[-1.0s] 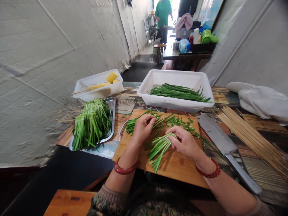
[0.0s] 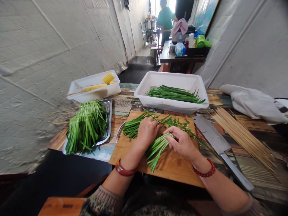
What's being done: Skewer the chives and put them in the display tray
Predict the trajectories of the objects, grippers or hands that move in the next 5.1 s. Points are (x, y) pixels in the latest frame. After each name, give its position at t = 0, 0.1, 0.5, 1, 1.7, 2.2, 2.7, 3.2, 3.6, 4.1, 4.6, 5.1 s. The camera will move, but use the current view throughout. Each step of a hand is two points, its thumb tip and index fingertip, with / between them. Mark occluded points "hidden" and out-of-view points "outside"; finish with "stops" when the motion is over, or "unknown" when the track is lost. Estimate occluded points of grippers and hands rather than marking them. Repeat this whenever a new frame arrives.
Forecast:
bunch of chives on a bamboo skewer: (159, 148) (159, 148) (159, 148) (159, 146) (161, 140) (162, 140) (162, 140) (161, 140) (161, 140) (161, 140) (161, 138) (157, 138)
single chive stalk: hidden hidden hidden (157, 120) (165, 121) (166, 123) (165, 125) (165, 126) (165, 126) hidden hidden hidden
left hand: (159, 125)/(156, 130) (160, 126)/(156, 129) (158, 126)/(158, 129) (155, 124)/(156, 125) (164, 125)/(165, 125) (165, 126)/(166, 127) (165, 127)/(165, 129) (166, 127)/(165, 129) (165, 127)/(165, 130) (165, 128)/(165, 131) (169, 129)/(164, 137) (167, 126)/(164, 138)
right hand: (166, 137)/(164, 135) (166, 137)/(164, 135) (166, 137)/(164, 135) (167, 136)/(164, 134) (170, 130)/(165, 128) (171, 129)/(165, 128) (170, 130)/(165, 129) (170, 130)/(165, 129) (169, 130)/(165, 129) (170, 131)/(167, 125) (169, 130)/(167, 124) (169, 133)/(167, 120)

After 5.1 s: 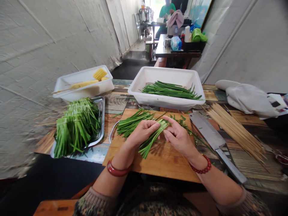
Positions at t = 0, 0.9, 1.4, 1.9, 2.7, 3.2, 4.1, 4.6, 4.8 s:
bunch of chives on a bamboo skewer: (153, 137) (152, 135) (153, 139) (157, 145) (155, 153) (157, 151) (160, 140) (158, 142) (158, 143)
left hand: (162, 125)/(160, 137) (159, 122)/(158, 134) (164, 125)/(162, 138) (163, 139)/(160, 138) (125, 113)/(128, 113) (149, 126)/(148, 126) (163, 122)/(161, 122) stops
right hand: (165, 131)/(162, 118) (164, 131)/(162, 119) (163, 130)/(161, 120) (164, 131)/(165, 130) (160, 136)/(163, 138) (162, 134)/(163, 137) (167, 126)/(163, 127) (165, 128)/(160, 124) (165, 128)/(159, 125)

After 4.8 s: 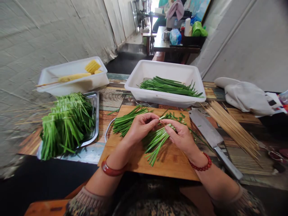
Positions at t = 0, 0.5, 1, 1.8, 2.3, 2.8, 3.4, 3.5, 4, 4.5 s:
bunch of chives on a bamboo skewer: (158, 142) (157, 142) (157, 142) (158, 145) (155, 149) (158, 142) stops
single chive stalk: hidden hidden hidden hidden (156, 123) (160, 118) (161, 119) (161, 119) (162, 118) (163, 121)
left hand: (161, 121)/(161, 122) (161, 122)/(160, 124) (160, 123)/(159, 126) (158, 121)/(159, 123) (153, 125)/(154, 128) (161, 121)/(160, 121) (162, 122)/(162, 122) (161, 122)/(162, 121) (158, 122)/(162, 122) (160, 125)/(162, 126)
right hand: (165, 127)/(159, 123) (165, 127)/(159, 123) (165, 127)/(163, 115) (165, 130)/(164, 129) (163, 133)/(162, 131) (166, 127)/(160, 123) (166, 127)/(159, 123) (166, 127)/(159, 123) (167, 126)/(160, 123) (166, 127)/(163, 117)

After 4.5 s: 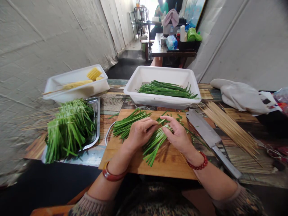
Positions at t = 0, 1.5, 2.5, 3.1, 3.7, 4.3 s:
bunch of chives on a bamboo skewer: (156, 142) (155, 151) (156, 145) stops
left hand: (158, 126)/(159, 127) (152, 124)/(152, 125) (155, 123)/(157, 124) (159, 123)/(158, 125) stops
right hand: (163, 128)/(160, 119) (159, 132)/(158, 132) (162, 127)/(158, 128) stops

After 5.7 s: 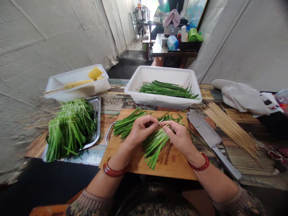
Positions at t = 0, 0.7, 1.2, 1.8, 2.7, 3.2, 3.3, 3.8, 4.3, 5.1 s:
bunch of chives on a bamboo skewer: (157, 145) (155, 143) (154, 143) (150, 137) (151, 138) (153, 139) (153, 139) (157, 138) (162, 137) (174, 139)
left hand: (159, 124)/(159, 126) (157, 123)/(155, 125) (160, 126)/(158, 129) (156, 121)/(153, 127) (157, 124)/(150, 133) (162, 128)/(160, 138) (162, 128)/(158, 138) (159, 138)/(157, 136) (155, 135)/(154, 131) (128, 128)/(130, 128)
right hand: (164, 127)/(159, 126) (162, 127)/(158, 124) (162, 126)/(160, 124) (161, 129)/(162, 134) (158, 132)/(161, 141) (160, 132)/(163, 144) (159, 132)/(162, 142) (166, 125)/(163, 123) (171, 124)/(171, 129) (178, 122)/(179, 128)

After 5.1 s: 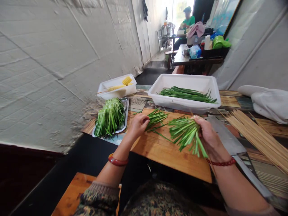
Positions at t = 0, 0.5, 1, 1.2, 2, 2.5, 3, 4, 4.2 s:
bunch of chives on a bamboo skewer: (187, 133) (171, 139) (173, 134) (172, 134) (171, 137) stops
left hand: (149, 120)/(150, 121) (159, 115)/(160, 118) (176, 114)/(173, 116) (174, 115)/(172, 116) (173, 116)/(172, 118) (173, 117)/(172, 119) (174, 119)/(171, 121) (171, 116)/(172, 119) (161, 109)/(161, 113)
right hand: (192, 118)/(192, 124) (178, 124)/(179, 132) (181, 121)/(175, 118) (179, 123)/(173, 118) (178, 124)/(173, 119) (179, 125)/(173, 118) (179, 124)/(175, 119) (178, 124)/(177, 123) (177, 124)/(175, 124)

